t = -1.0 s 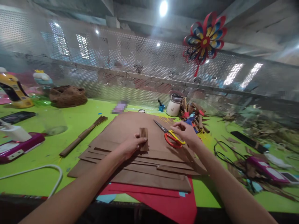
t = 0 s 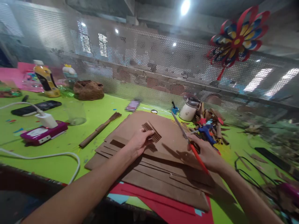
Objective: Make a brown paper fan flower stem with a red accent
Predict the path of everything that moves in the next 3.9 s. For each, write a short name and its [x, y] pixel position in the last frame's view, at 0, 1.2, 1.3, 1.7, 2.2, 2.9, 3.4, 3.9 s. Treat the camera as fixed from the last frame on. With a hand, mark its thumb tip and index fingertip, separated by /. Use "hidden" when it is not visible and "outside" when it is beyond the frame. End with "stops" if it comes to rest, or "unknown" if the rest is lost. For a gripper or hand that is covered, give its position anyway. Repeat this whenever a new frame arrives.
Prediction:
scissors with red and yellow handles: [190, 142] [181, 158] stops
right hand: [190, 153]/[184, 138] [185, 165]/[180, 156] [185, 165]/[180, 156] [185, 165]/[180, 156] [185, 164]/[181, 156] [187, 164]/[182, 160] [185, 164]/[181, 157] [185, 164]/[181, 158]

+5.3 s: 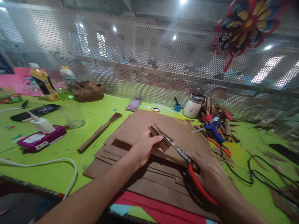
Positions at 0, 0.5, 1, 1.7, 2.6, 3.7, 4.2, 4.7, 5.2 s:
pleated brown paper piece: [160, 138] [162, 139] [164, 141] [164, 142] [163, 143] [157, 141] [166, 138] [172, 132] [170, 127]
scissors with red and yellow handles: [189, 162] [188, 162] [188, 161] [187, 160] [193, 151] [192, 150] [193, 146] stops
small flat brown paper rectangle: hidden hidden hidden hidden hidden hidden [186, 147] [185, 140] [181, 137]
left hand: [165, 137]/[163, 134] [168, 140]/[166, 135] [168, 142]/[167, 136] [170, 142]/[168, 138] [169, 145]/[168, 139] [166, 138]/[167, 143] [179, 145]/[178, 146] [182, 142]/[177, 143] [180, 136]/[179, 136]
right hand: [192, 167]/[187, 161] [190, 166]/[187, 161] [190, 165]/[186, 161] [188, 165]/[185, 159] [195, 155]/[194, 150] [197, 128]/[186, 129] [195, 127]/[181, 127] [201, 134]/[191, 126] [189, 142]/[187, 142]

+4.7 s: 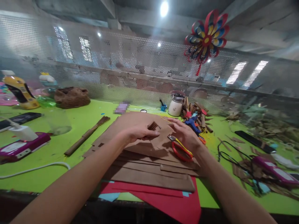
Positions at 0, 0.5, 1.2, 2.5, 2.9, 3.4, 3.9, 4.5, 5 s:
pleated brown paper piece: [153, 127] [152, 124] [151, 124] [149, 130] [152, 133] [152, 135] stops
small flat brown paper rectangle: [164, 133] [161, 131] [162, 133] [161, 137] [160, 143] [160, 147] [160, 150] [161, 149] [161, 148]
left hand: [161, 134]/[158, 136] [159, 130]/[160, 130] [159, 131]/[159, 131] [157, 135]/[157, 138] [161, 139]/[155, 142] [160, 142]/[156, 143] stops
right hand: [175, 126]/[169, 121] [167, 134]/[167, 135] [167, 133]/[164, 133] [166, 139]/[164, 139] [165, 141]/[164, 142] [166, 144]/[163, 141] [162, 144]/[163, 146] [164, 142]/[163, 144] [164, 141]/[164, 145]

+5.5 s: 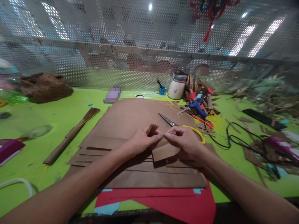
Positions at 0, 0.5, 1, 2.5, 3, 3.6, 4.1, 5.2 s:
pleated brown paper piece: [152, 130] [152, 130] [151, 131] [150, 132] [153, 133] [148, 129] [148, 129] [139, 115]
small flat brown paper rectangle: [165, 149] [165, 146] [165, 142] [167, 148] [166, 151] [167, 138] [169, 138] [169, 144]
left hand: [164, 137]/[161, 139] [162, 137]/[158, 139] [162, 138]/[157, 139] [161, 141]/[156, 144] [164, 142]/[160, 143] [158, 137]/[154, 140] [157, 137]/[156, 137] [150, 118]/[152, 120]
right hand: [166, 136]/[167, 139] [167, 135]/[167, 140] [170, 133]/[170, 142] [168, 137]/[167, 137] [166, 139]/[168, 141] [173, 129]/[172, 135] [176, 131]/[169, 124] [170, 133]/[166, 132]

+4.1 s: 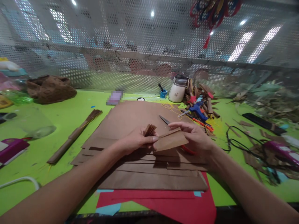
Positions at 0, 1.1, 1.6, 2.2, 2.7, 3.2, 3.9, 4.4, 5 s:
pleated brown paper piece: [150, 131] [141, 117] [135, 116] [123, 111] [133, 119] [142, 122] [150, 133] [151, 136] [151, 138]
small flat brown paper rectangle: [170, 140] [170, 146] [150, 132] [144, 115] [150, 130] [159, 139] [158, 140] stops
left hand: [159, 139]/[157, 139] [151, 120]/[153, 122] [146, 122]/[143, 121] [135, 112]/[131, 114] [145, 123]/[140, 125] [154, 129]/[152, 129] [154, 139]/[151, 137] [154, 138]/[150, 142] [151, 140]/[149, 143]
right hand: [177, 133]/[170, 127] [171, 135]/[167, 134] [159, 135]/[159, 136] [169, 125]/[174, 131] [163, 145]/[165, 146] unknown

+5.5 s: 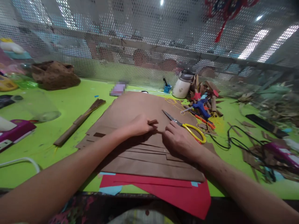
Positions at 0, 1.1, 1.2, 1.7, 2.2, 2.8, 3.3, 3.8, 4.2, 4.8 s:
pleated brown paper piece: [152, 123] [155, 125] [154, 126] [154, 125] [150, 121] [147, 118] [152, 124] [151, 125] [151, 125] [152, 129]
small flat brown paper rectangle: [159, 133] [161, 139] [160, 139] [162, 141] [163, 137] [163, 133] [171, 147] [164, 139] [158, 133] [158, 133]
left hand: [156, 128]/[151, 132] [158, 133]/[158, 135] [158, 133]/[157, 136] [157, 134]/[154, 137] [156, 132]/[153, 133] [155, 128]/[151, 129] [160, 138]/[157, 138] unknown
right hand: [166, 137]/[167, 140] [168, 134]/[169, 136] [167, 134]/[169, 137] [168, 134]/[167, 138] [171, 130]/[170, 134] [172, 126]/[169, 129] [176, 142]/[168, 136] [167, 134]/[164, 136] [162, 133]/[159, 135] [164, 135]/[165, 139]

